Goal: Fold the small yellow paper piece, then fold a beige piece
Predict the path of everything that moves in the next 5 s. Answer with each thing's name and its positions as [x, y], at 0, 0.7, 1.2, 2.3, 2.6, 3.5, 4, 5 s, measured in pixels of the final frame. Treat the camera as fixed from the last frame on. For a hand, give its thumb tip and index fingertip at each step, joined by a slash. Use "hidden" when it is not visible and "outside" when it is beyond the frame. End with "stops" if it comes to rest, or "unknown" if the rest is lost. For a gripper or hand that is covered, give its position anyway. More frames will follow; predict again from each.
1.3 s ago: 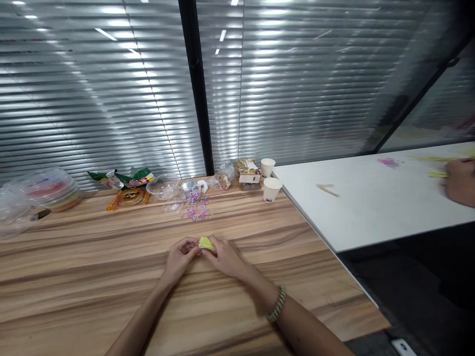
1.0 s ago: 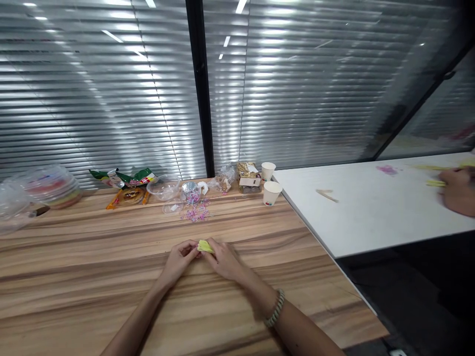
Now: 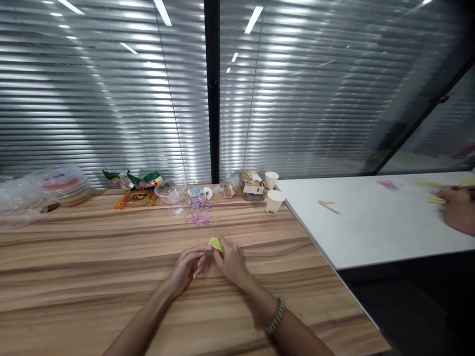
small yellow folded paper: [215, 244] [207, 257] [206, 258] [203, 255] [205, 252] [213, 247] [206, 252] [202, 254]
left hand: [205, 254]/[212, 251] [206, 259]/[208, 250] [203, 253]/[204, 251] [209, 255]/[200, 269] [211, 253]/[205, 270] [207, 253]/[204, 265] [204, 254]/[204, 254] [209, 256]/[206, 254]
right hand: [215, 249]/[214, 248] [209, 261]/[206, 255] [206, 260]/[206, 256] [211, 257]/[212, 259] [211, 255]/[213, 258] [218, 252]/[216, 256] [213, 253]/[212, 257] [210, 256]/[208, 255]

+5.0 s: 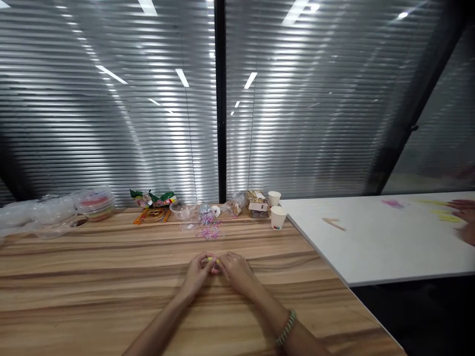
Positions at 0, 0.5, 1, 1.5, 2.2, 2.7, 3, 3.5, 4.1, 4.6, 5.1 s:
left hand: [219, 259]/[216, 260] [212, 254]/[200, 243] [218, 263]/[211, 252] [218, 262]/[216, 260] [214, 257]/[212, 260] [217, 253]/[216, 260] [213, 254]/[213, 262] [215, 256]/[213, 252] [216, 256]/[218, 253] [218, 256]/[220, 250] [220, 256]/[224, 252]
right hand: [219, 264]/[218, 264] [217, 260]/[216, 263] [218, 265]/[214, 261] [219, 265]/[216, 267] [214, 270]/[213, 264] [218, 265]/[216, 266] [219, 266]/[214, 263] [217, 263]/[210, 256] [213, 267]/[217, 280] [214, 265]/[217, 280] [215, 274]/[221, 283]

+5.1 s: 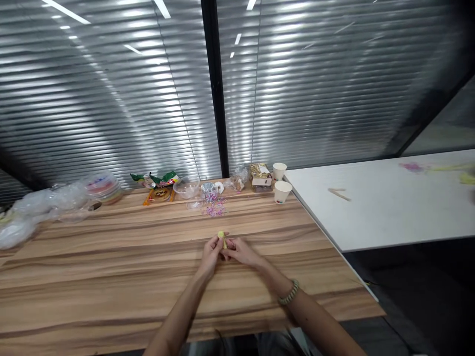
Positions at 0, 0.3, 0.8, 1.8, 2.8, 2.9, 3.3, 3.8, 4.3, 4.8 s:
small yellow folded paper: [222, 238] [219, 239] [220, 235] [230, 231] [237, 225] [238, 224] [233, 228] [234, 230] [235, 229] [242, 226]
left hand: [224, 237]/[228, 230] [220, 237]/[225, 231] [221, 233]/[225, 234] [223, 238]/[223, 237] [216, 214]/[216, 214] [215, 214]/[216, 214] [225, 231]/[225, 230] [227, 233]/[226, 228] [229, 233]/[227, 232] [236, 240]/[240, 241]
right hand: [221, 251]/[226, 257] [219, 250]/[221, 254] [218, 246]/[225, 258] [223, 233]/[222, 235] unknown

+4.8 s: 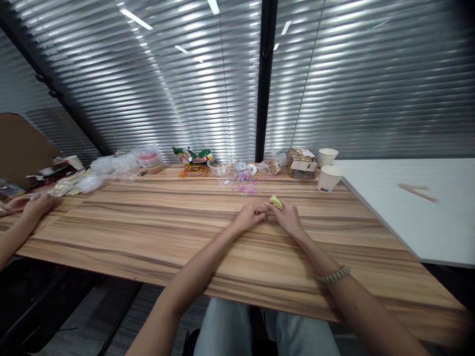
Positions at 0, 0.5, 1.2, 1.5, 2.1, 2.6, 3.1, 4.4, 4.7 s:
small yellow folded paper: [276, 203] [270, 202] [267, 203] [268, 202] [276, 198] [281, 202] [283, 206] [288, 209] [276, 207]
left hand: [269, 214]/[272, 217] [267, 212]/[266, 202] [263, 207]/[261, 200] [259, 201]/[262, 200] [267, 205]/[269, 210] [263, 199]/[262, 206] [265, 194]/[266, 197] unknown
right hand: [268, 203]/[269, 205] [269, 202]/[261, 205] [266, 207]/[260, 214] [266, 206]/[257, 210] [270, 200]/[265, 204] [271, 200]/[265, 200] [271, 203]/[263, 201] [271, 203]/[264, 202] [268, 203]/[262, 206]

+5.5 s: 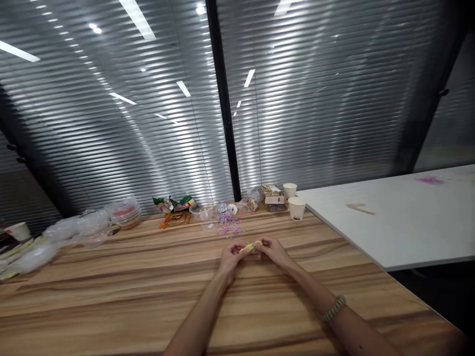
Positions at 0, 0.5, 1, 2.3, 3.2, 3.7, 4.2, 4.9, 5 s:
small yellow folded paper: [250, 246] [243, 246] [94, 296] [73, 296] hidden hidden hidden hidden hidden
beige folded paper strips: [359, 208] [359, 208] [359, 208] [359, 208] [354, 205] [353, 207] [350, 220] [244, 243] [247, 244]
left hand: [250, 250]/[246, 247] [242, 242]/[241, 246] [106, 296]/[111, 295] [231, 236]/[233, 236] [227, 236]/[227, 237] [228, 236]/[229, 238] [226, 235]/[229, 237] [240, 243]/[239, 245] [242, 244]/[240, 245]
right hand: [253, 244]/[254, 247] [257, 239]/[256, 249] [256, 245]/[254, 254] [250, 247]/[253, 260] [361, 214]/[354, 206] [359, 209]/[350, 206] [355, 225]/[348, 224] [238, 256]/[236, 246] [239, 253]/[239, 249]

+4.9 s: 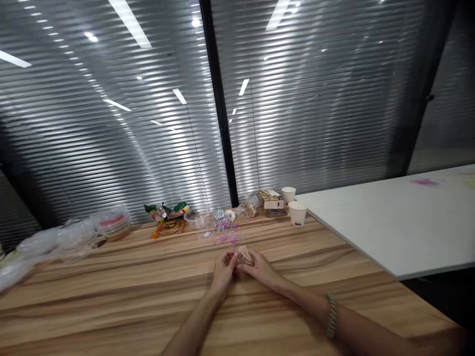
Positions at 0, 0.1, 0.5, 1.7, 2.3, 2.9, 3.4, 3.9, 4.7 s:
beige folded paper strips: [244, 253] [246, 253] [247, 254] [250, 258] [250, 262] [253, 261] [251, 260] [248, 252] [242, 262]
left hand: [240, 253]/[238, 255] [242, 254]/[240, 255] [243, 254]/[242, 257] [246, 272]/[247, 273] [249, 271]/[245, 277] [251, 274]/[248, 283] [244, 261]/[242, 272] [239, 260]/[243, 255] [243, 266]/[242, 253]
right hand: [238, 268]/[236, 257] [239, 265]/[238, 259] [240, 263]/[243, 263] [250, 274]/[252, 273] [253, 279]/[256, 277] [249, 270]/[256, 273] [245, 269]/[249, 271] [250, 250]/[245, 259] [245, 263]/[244, 273]

